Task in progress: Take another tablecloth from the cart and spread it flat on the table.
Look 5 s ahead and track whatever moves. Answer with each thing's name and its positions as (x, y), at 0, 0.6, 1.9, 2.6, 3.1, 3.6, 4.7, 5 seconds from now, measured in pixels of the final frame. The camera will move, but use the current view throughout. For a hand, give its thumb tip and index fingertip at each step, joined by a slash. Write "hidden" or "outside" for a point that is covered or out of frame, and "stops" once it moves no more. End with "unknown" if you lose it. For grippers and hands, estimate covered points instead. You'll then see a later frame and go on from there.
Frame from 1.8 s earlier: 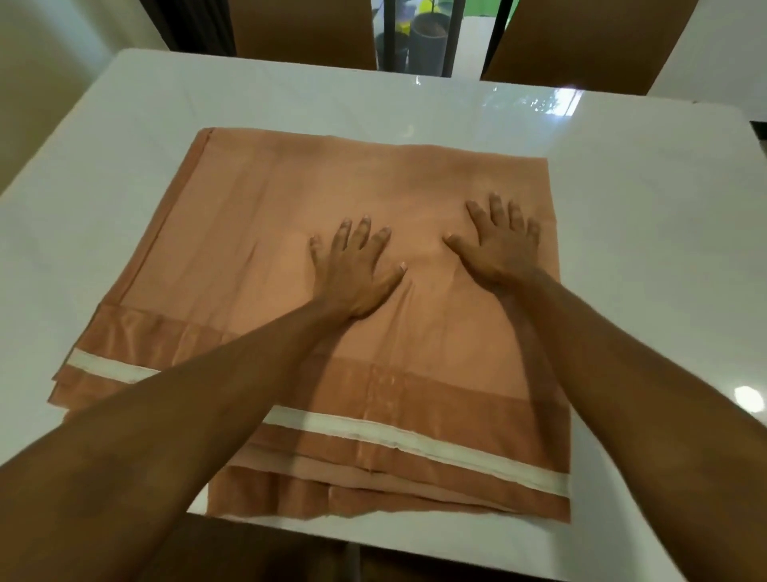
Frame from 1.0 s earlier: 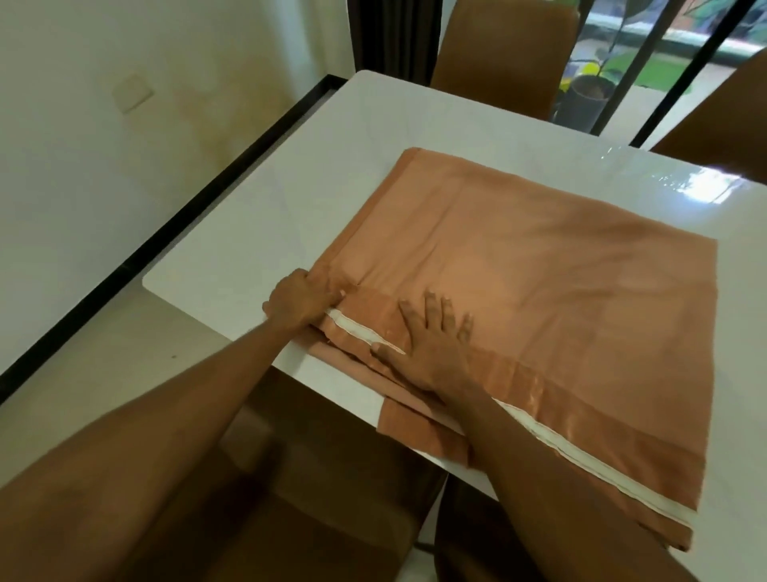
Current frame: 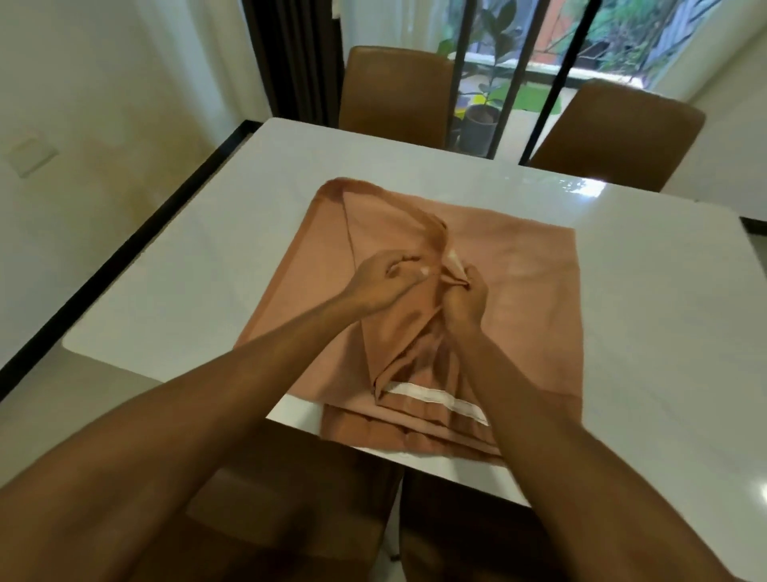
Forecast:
peach tablecloth with darker border: (425, 306) (432, 323) (417, 309) (428, 319) (493, 314) (529, 340) (497, 346) (407, 330)
left hand: (425, 272)/(421, 259) (409, 314)/(402, 290) (303, 273)/(291, 274) (419, 318)/(426, 314) (639, 350)/(637, 338) (571, 365)/(556, 336) (465, 362)/(449, 340) (378, 374)/(355, 356)
right hand: (449, 273)/(442, 267) (479, 299)/(468, 295) (336, 273)/(347, 268) (442, 281)/(439, 269) (697, 282)/(693, 273) (614, 397)/(624, 379) (565, 362)/(590, 347) (447, 342)/(458, 308)

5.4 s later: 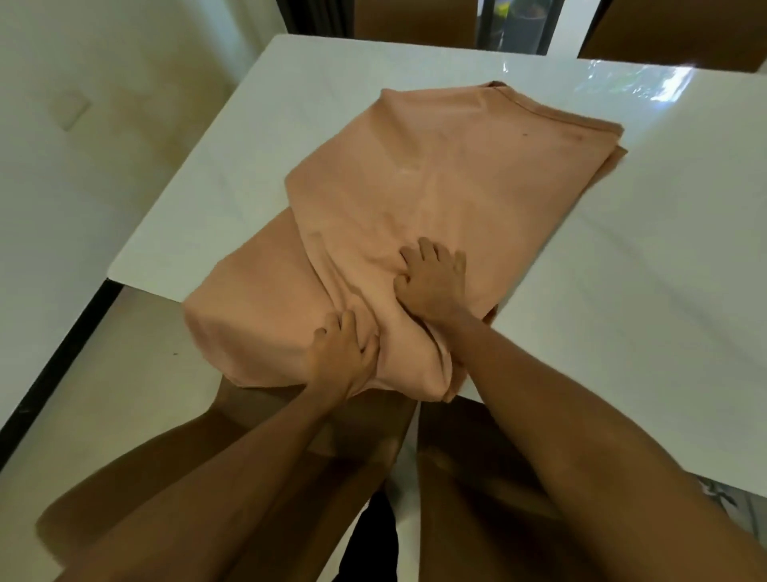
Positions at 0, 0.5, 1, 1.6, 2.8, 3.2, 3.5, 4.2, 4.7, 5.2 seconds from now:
peach tablecloth with darker border: (383, 246) (449, 255) (455, 241) (469, 229) (475, 229) (488, 246) (487, 246) (482, 252) (485, 257) (468, 254)
left hand: (378, 334)/(355, 330) (443, 309)/(428, 308) (469, 248)/(454, 212) (503, 168)/(483, 142) (514, 282)/(514, 267) (620, 376)/(582, 363) (592, 361)/(580, 363) (499, 338)/(489, 334) (425, 321)/(414, 322) (376, 312)/(373, 311)
right hand: (402, 281)/(405, 254) (508, 272)/(499, 253) (478, 238)/(500, 216) (511, 162)/(528, 141) (572, 225)/(565, 216) (637, 351)/(626, 339) (609, 366)/(607, 364) (541, 354)/(538, 341) (529, 336)/(543, 342) (447, 346)/(465, 316)

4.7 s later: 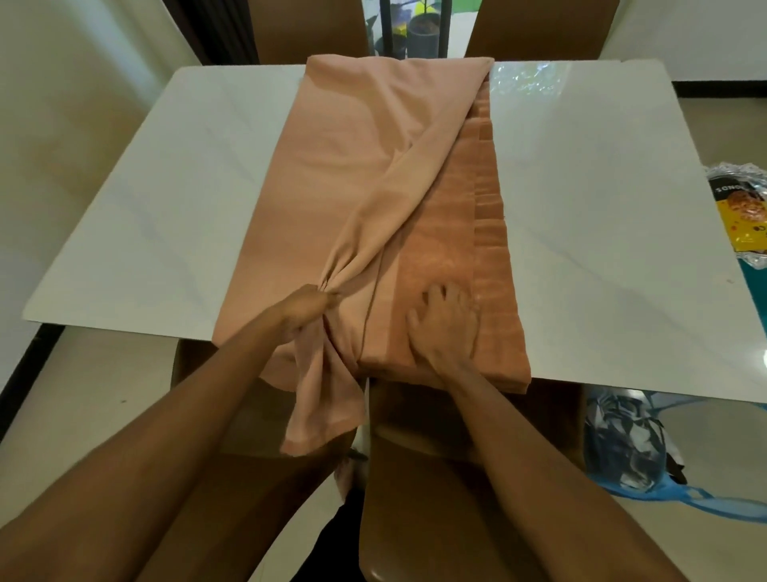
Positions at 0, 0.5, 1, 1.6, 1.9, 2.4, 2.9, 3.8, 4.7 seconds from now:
peach tablecloth with darker border: (383, 234) (370, 235) (350, 232) (316, 233) (307, 237) (313, 240) (321, 240) (369, 227) (414, 256)
left hand: (340, 299)/(335, 304) (296, 300)/(295, 301) (234, 298)/(234, 279) (107, 294)/(89, 280) (168, 292)/(170, 269) (171, 304)/(156, 279) (233, 289)/(226, 276) (385, 248)/(367, 234) (430, 250)/(425, 228)
right hand: (434, 297)/(449, 301) (367, 320)/(381, 292) (298, 309)/(318, 284) (307, 300)/(325, 282) (231, 308)/(245, 285) (228, 322)/(255, 290) (279, 305)/(292, 284) (417, 233)/(437, 218) (472, 249)/(483, 248)

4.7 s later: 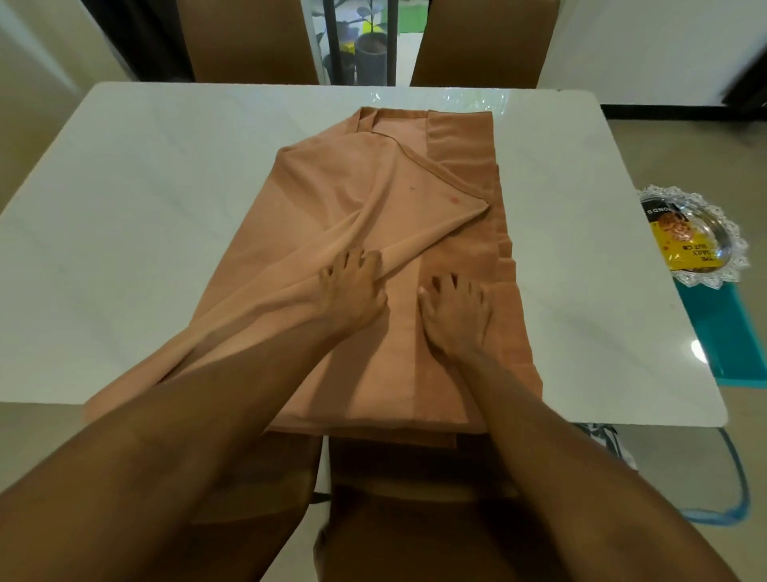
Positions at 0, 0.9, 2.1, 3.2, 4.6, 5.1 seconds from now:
peach tablecloth with darker border: (366, 294) (361, 285) (312, 261) (267, 247) (202, 265) (197, 261)
left hand: (382, 288)/(376, 263) (244, 189)/(252, 187) (187, 200)/(169, 186) (152, 318)/(136, 293) outside outside
right hand: (425, 285)/(437, 282) (365, 244)/(380, 226) (313, 209)/(332, 192) (253, 258)/(269, 240) (73, 372)/(91, 338) (74, 372)/(90, 336)

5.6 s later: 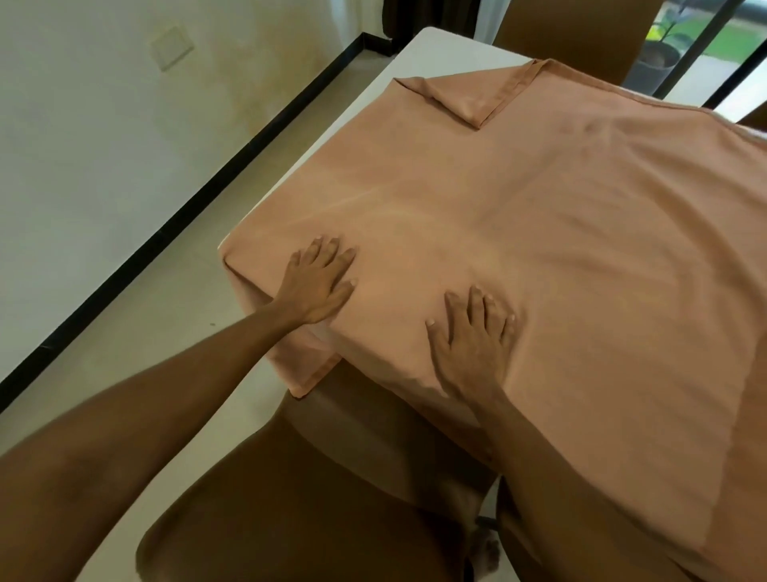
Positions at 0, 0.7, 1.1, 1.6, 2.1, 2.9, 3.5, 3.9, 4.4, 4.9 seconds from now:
peach tablecloth with darker border: (527, 258) (552, 279) (475, 260) (423, 220) (474, 210) (505, 152) (482, 129) (465, 148) (461, 174) (466, 220)
left hand: (352, 279)/(352, 247) (373, 280)/(362, 246) (344, 293)/(350, 259) (283, 252)/(303, 224) (380, 176)/(400, 159) (458, 62)/(472, 49) (432, 43)/(447, 30) (430, 79)/(452, 70) (389, 244)/(423, 242) (413, 306)/(447, 285)
right hand: (434, 319)/(453, 294) (439, 321)/(457, 295) (409, 286)/(436, 273) (340, 240)/(368, 235) (419, 171)/(448, 169) (465, 108)/(483, 114) (430, 69)/(463, 80) (432, 130)/(454, 140) (408, 293)/(438, 319) (388, 327)/(433, 336)

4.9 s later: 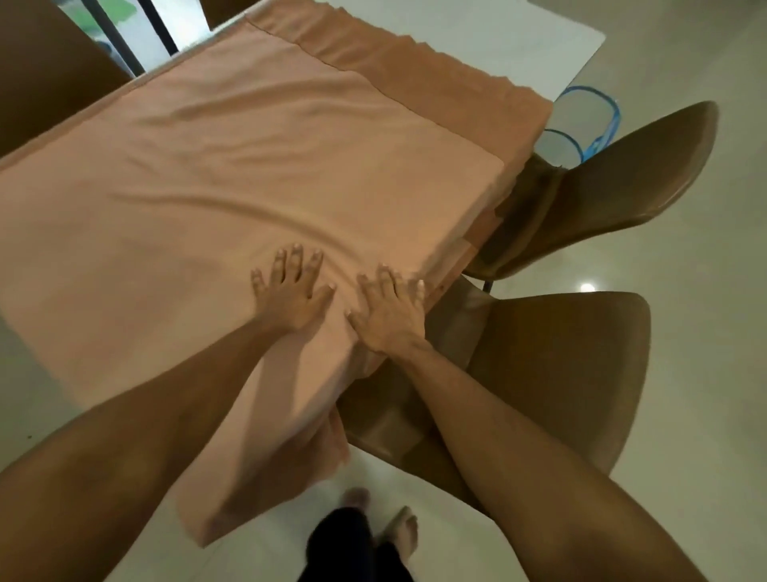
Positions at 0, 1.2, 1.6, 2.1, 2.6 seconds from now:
peach tablecloth with darker border: (264, 210) (328, 180) (383, 135) (422, 90) (444, 55)
left hand: (330, 285)/(315, 253) (406, 226)/(379, 214) (466, 131)/(431, 126) (486, 82)/(451, 83) (514, 45)/(483, 43)
right hand: (349, 308)/(362, 273) (451, 168)/(435, 151) (488, 129)/(466, 115) (508, 82)/(488, 68) (539, 36)/(518, 29)

